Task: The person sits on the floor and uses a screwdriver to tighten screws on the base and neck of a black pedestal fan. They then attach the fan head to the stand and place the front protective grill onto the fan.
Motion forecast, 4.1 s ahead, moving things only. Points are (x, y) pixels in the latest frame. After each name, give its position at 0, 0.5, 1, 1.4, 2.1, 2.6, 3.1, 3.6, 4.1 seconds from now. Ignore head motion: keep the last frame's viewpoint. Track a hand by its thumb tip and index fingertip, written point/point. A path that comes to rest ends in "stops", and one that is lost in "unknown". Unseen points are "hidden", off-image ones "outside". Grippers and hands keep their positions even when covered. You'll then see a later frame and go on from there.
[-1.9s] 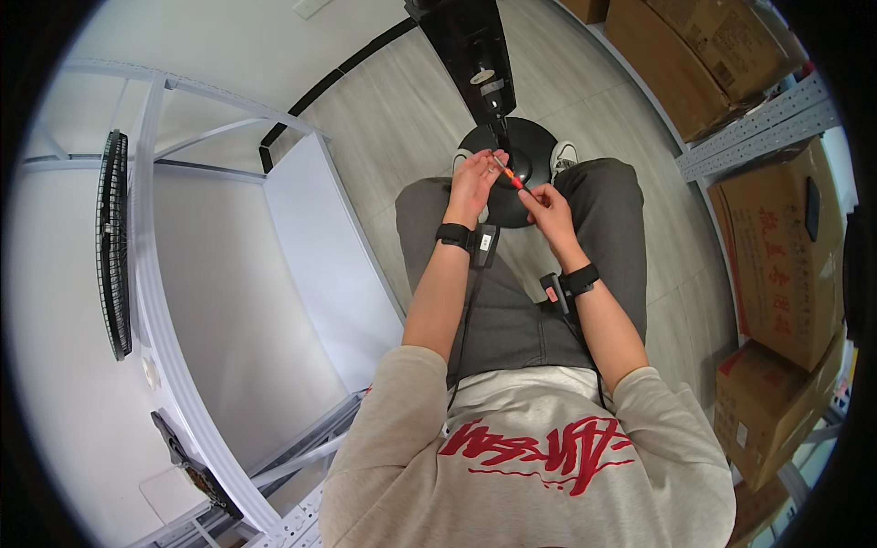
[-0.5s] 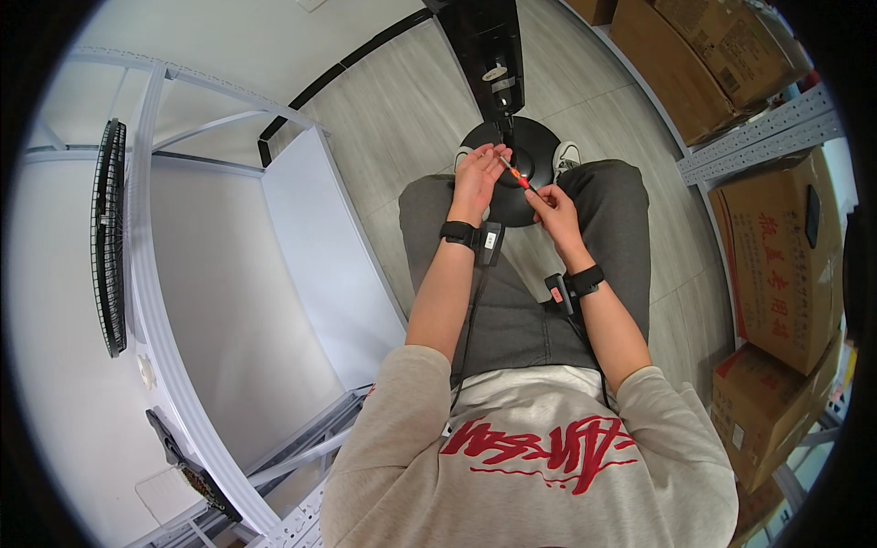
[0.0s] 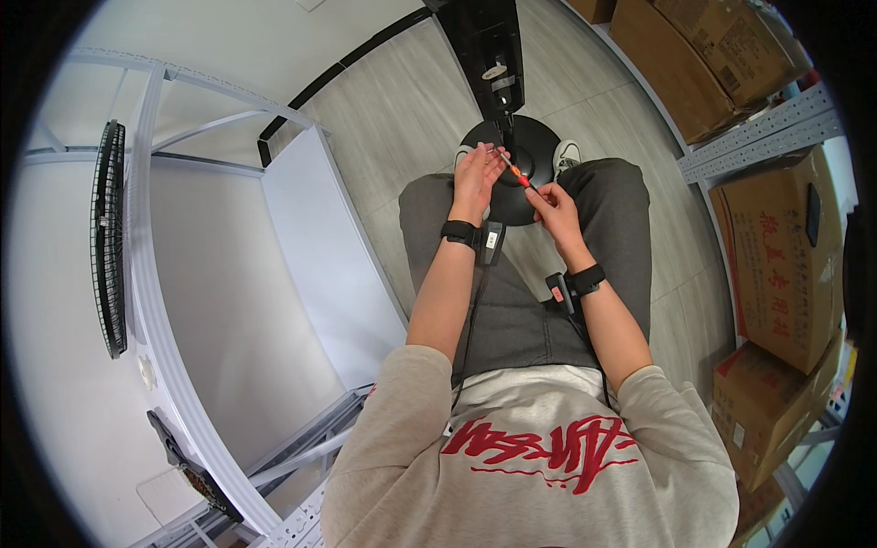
red and black screwdriver: (523, 179) (522, 179) (525, 181) (527, 166) (517, 130) (514, 122) (513, 125) (512, 127) (516, 132)
left hand: (482, 143)/(491, 145) (486, 142)/(495, 147) (491, 145)/(494, 152) (491, 123)/(503, 130) (481, 103)/(496, 103) (476, 110)/(489, 109) (484, 118)/(480, 96) (486, 120)/(479, 91) (490, 126)/(483, 95)
right hand: (527, 191)/(533, 198) (526, 192)/(532, 198) (529, 193)/(542, 193) (531, 182)/(540, 186) (521, 141)/(532, 150) (518, 131)/(526, 144) (518, 136)/(522, 145) (515, 136)/(518, 148) (523, 140)/(521, 158)

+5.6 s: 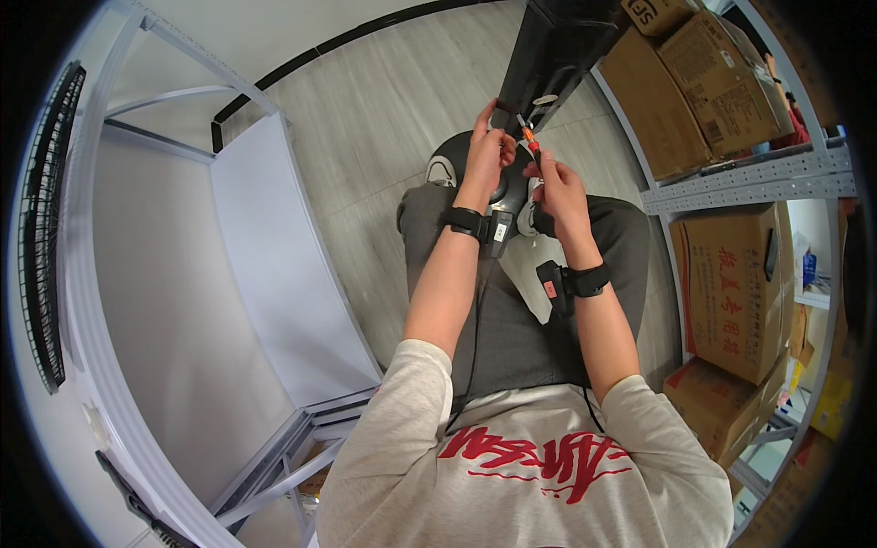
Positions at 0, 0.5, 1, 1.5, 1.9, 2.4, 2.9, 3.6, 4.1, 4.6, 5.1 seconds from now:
red and black screwdriver: (534, 147) (532, 147) (535, 147) (535, 150) (535, 149) (535, 150) (535, 150) (534, 151) (534, 152) (536, 152) (530, 199)
left hand: (501, 134)/(495, 102) (502, 136)/(494, 103) (503, 137)/(496, 105) (504, 139)/(497, 106) (505, 140)/(497, 107) (506, 141)/(496, 108) (506, 142)/(496, 110) (506, 144)/(496, 111) (507, 144)/(497, 111) (507, 144)/(494, 119) (487, 154)/(497, 159)
right hand: (537, 153)/(532, 168) (541, 153)/(530, 170) (545, 153)/(532, 170) (547, 155)/(529, 171) (543, 155)/(532, 164) (540, 155)/(533, 167) (543, 151)/(531, 170) (541, 152)/(534, 171) (535, 157)/(533, 172) (534, 161)/(537, 177) (531, 208)/(539, 214)

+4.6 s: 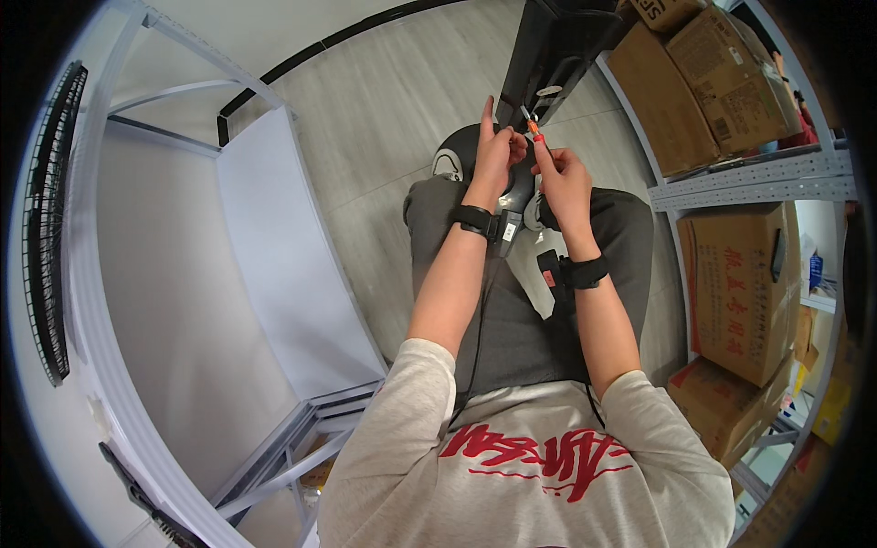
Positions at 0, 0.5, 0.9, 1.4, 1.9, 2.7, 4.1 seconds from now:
red and black screwdriver: (539, 137) (533, 184) (537, 188) (541, 184) (540, 182) (567, 145) (562, 126)
small silver screws: hidden (494, 164) (495, 169) (501, 167) (499, 168) (516, 152) hidden
left hand: (510, 129)/(497, 104) (490, 139)/(500, 144) (497, 140)/(506, 149) (504, 139)/(513, 149) (512, 142)/(517, 152) (524, 125)/(533, 133) (495, 129)/(499, 129)
right hand: (537, 146)/(540, 162) (534, 193)/(542, 199) (538, 196)/(548, 200) (541, 193)/(552, 197) (543, 191)/(547, 196) (569, 156)/(574, 155) (567, 120)/(558, 138)

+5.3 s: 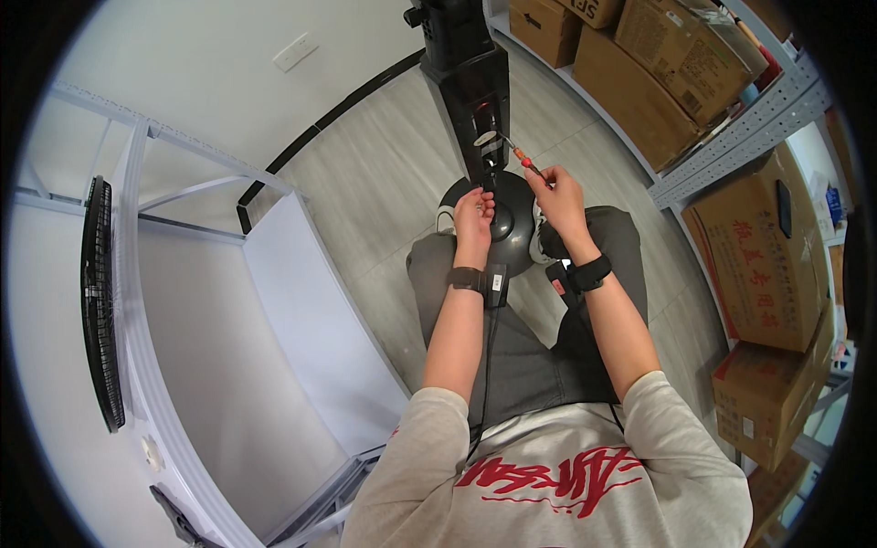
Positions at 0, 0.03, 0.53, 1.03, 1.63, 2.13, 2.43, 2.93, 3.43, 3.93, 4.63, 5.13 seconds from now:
red and black screwdriver: (526, 162) (526, 162) (523, 162) (525, 161) (525, 162) (524, 161) (526, 159) (524, 159) (522, 160) (528, 198) (515, 219) (518, 220)
right hand: (531, 165)/(535, 182) (530, 165)/(534, 183) (526, 168)/(530, 183) (527, 165)/(529, 181) (527, 165)/(524, 183) (531, 162)/(520, 180) (527, 163)/(532, 170) (526, 162)/(526, 170) (531, 158)/(518, 175) (532, 204)/(533, 207) (519, 228)/(524, 224) (523, 226)/(527, 223)

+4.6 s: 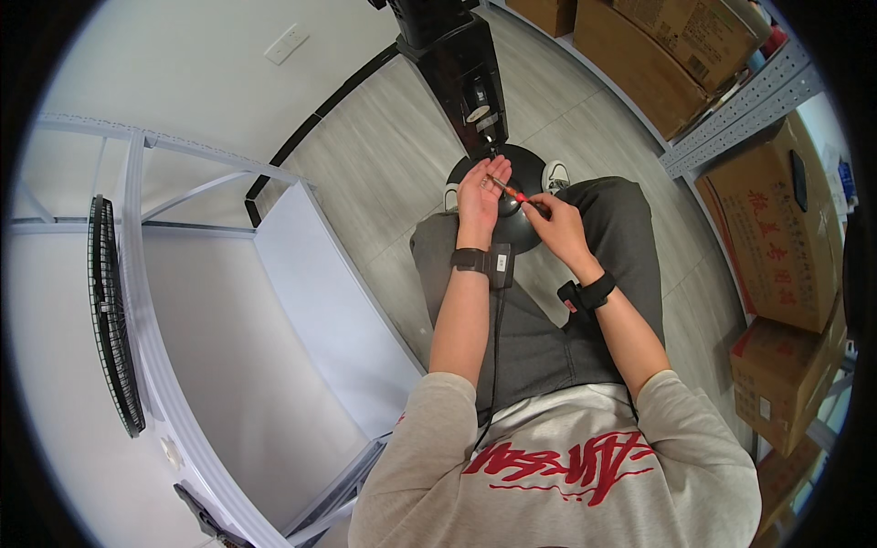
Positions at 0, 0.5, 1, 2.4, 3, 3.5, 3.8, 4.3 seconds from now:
red and black screwdriver: (521, 197) (524, 198) (528, 186) (485, 124) (495, 119) stops
small silver screws: (485, 182) (487, 184) (488, 165) hidden hidden hidden hidden hidden
left hand: (482, 165)/(488, 158) (487, 167)/(492, 159) (480, 155)/(494, 148) (471, 148)/(458, 121) stops
right hand: (525, 206)/(532, 201) (530, 204)/(534, 200) (533, 197)/(539, 190) (491, 135)/(510, 129) (498, 136)/(523, 135) (492, 133)/(517, 135) (494, 135)/(520, 141) (495, 133)/(521, 150)

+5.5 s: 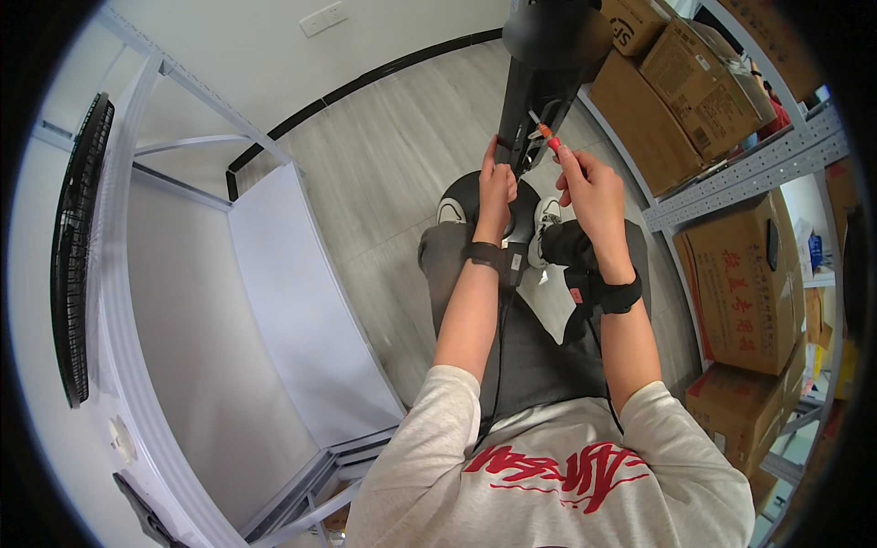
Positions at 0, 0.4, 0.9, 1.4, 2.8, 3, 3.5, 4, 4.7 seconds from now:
red and black screwdriver: (554, 142) (553, 142) (544, 139) (556, 183) (550, 231) (551, 231) (557, 225) (594, 169) (595, 142)
left hand: (508, 166)/(496, 137) (508, 166)/(495, 138) (498, 180)/(495, 164) (492, 196)/(495, 187) (511, 192)/(515, 192) (516, 192)/(519, 194) (523, 184)/(527, 191) (549, 119)/(558, 124) (551, 106)/(561, 109)
right hand: (558, 155)/(559, 168) (558, 150)/(552, 159) (551, 143)/(544, 151) (562, 193)/(561, 188) (551, 240)/(555, 227) (554, 241)/(559, 226) (560, 233)/(567, 223) (600, 183)/(603, 179) (598, 156)/(603, 149)

